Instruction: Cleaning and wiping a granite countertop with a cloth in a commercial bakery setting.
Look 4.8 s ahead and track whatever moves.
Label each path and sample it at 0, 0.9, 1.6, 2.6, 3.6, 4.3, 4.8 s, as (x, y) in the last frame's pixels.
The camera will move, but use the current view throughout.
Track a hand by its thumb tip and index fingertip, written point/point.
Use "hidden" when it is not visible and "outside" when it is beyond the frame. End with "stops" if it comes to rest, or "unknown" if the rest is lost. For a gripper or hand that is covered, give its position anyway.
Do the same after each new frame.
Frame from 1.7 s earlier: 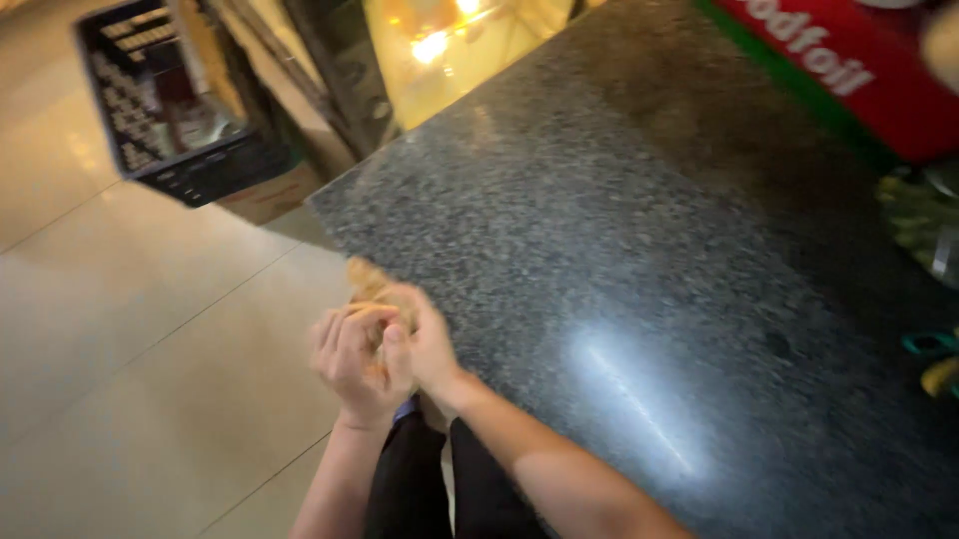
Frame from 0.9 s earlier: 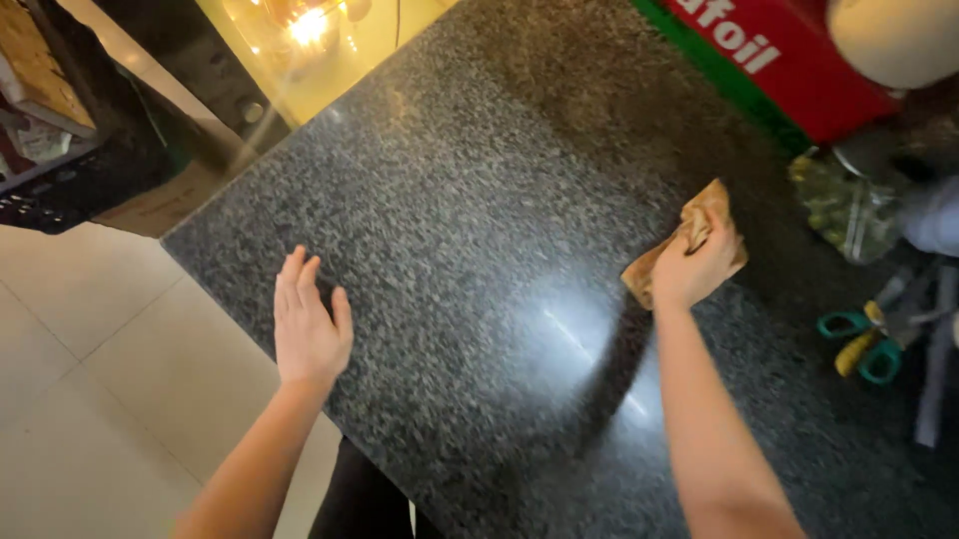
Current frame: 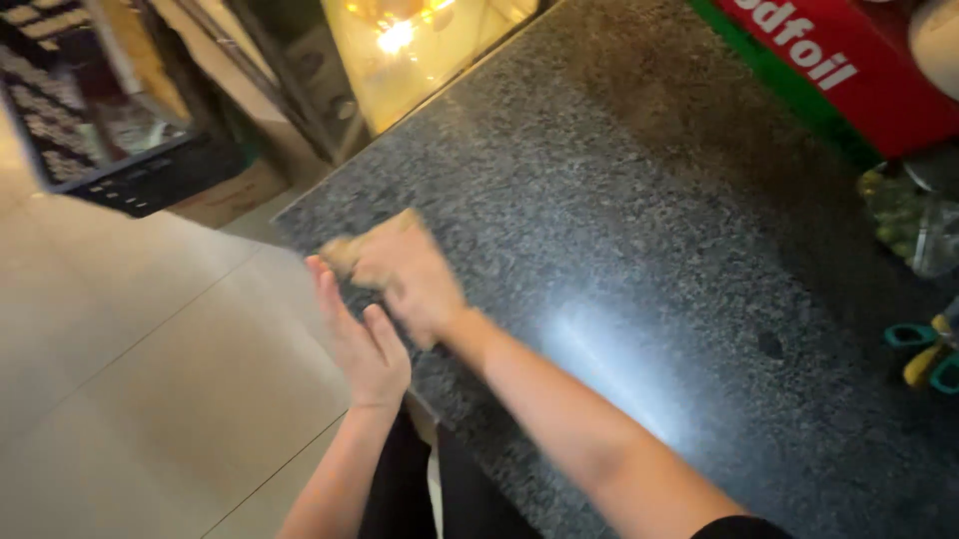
brown cleaning cloth: (381, 258) (733, 399) (335, 429) (689, 286) (795, 277) (372, 274) (562, 159)
left hand: (380, 306)/(335, 270) (410, 457)/(395, 408) (400, 444)/(400, 398) (489, 414)/(456, 341) (485, 378)/(448, 310) (484, 382)/(475, 332) (433, 351)/(404, 271)
right hand: (372, 284)/(358, 268) (747, 396)/(771, 380) (386, 418)/(373, 411) (670, 307)/(678, 302) (787, 260)/(846, 258) (369, 298)/(340, 280) (569, 178)/(583, 146)

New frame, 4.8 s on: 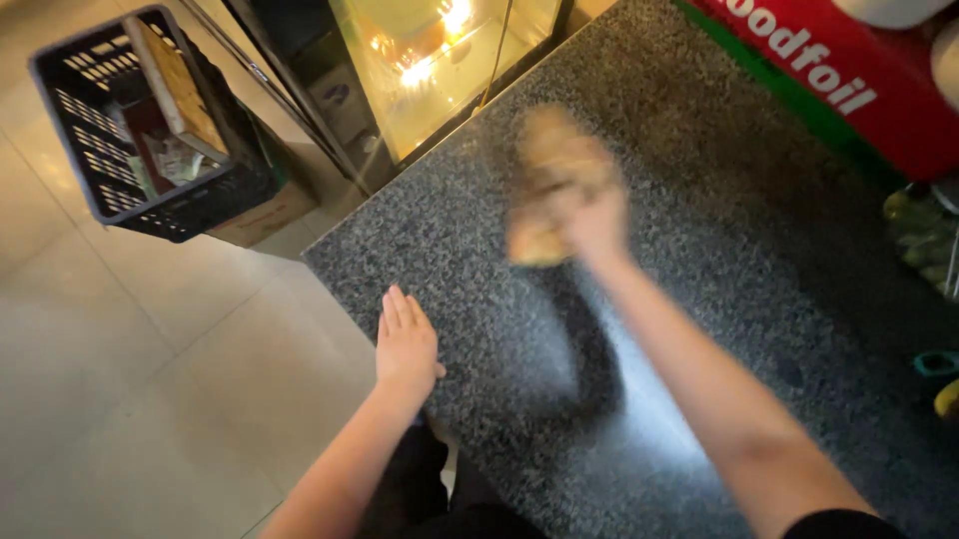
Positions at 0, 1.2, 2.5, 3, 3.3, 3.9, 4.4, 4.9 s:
brown cleaning cloth: (551, 183) (294, 290) (340, 394) (799, 500) (839, 465) (914, 186) (547, 1) (879, 187)
left hand: (438, 373)/(407, 296) (440, 332)/(421, 293) (388, 474)/(371, 439) (540, 335)/(514, 261) (597, 271)/(560, 180) (589, 278)/(561, 168) (563, 270)/(547, 164) (580, 268)/(552, 162)
right hand: (559, 201)/(571, 169) (313, 300)/(287, 269) (346, 413)/(336, 378) (812, 511)/(850, 502) (869, 477)/(903, 474) (855, 162)/(898, 164) (554, 25)/outside (880, 177)/(923, 180)

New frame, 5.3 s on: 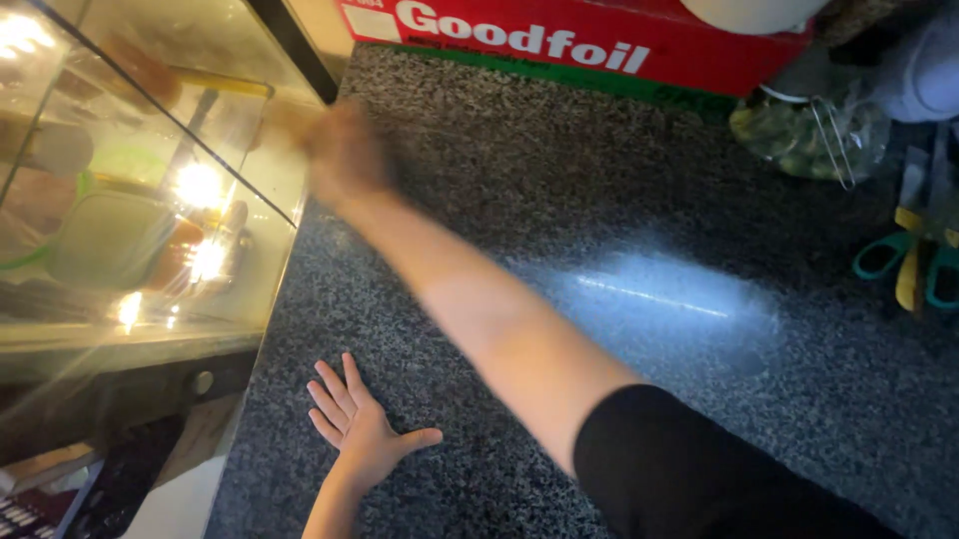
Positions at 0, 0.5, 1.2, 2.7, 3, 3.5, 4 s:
brown cleaning cloth: (322, 142) (439, 187) (275, 302) (540, 261) (829, 244) hidden hidden
left hand: (440, 439)/(338, 359) (434, 439)/(330, 361) (440, 446)/(338, 365) (451, 432)/(344, 363) (461, 455)/(357, 386) (404, 378)/(387, 363) (515, 388)/(414, 338)
right hand: (300, 154)/(304, 141) (430, 200)/(453, 167) (285, 335)/(275, 267) (535, 272)/(547, 224) (746, 197)/(810, 137) unknown

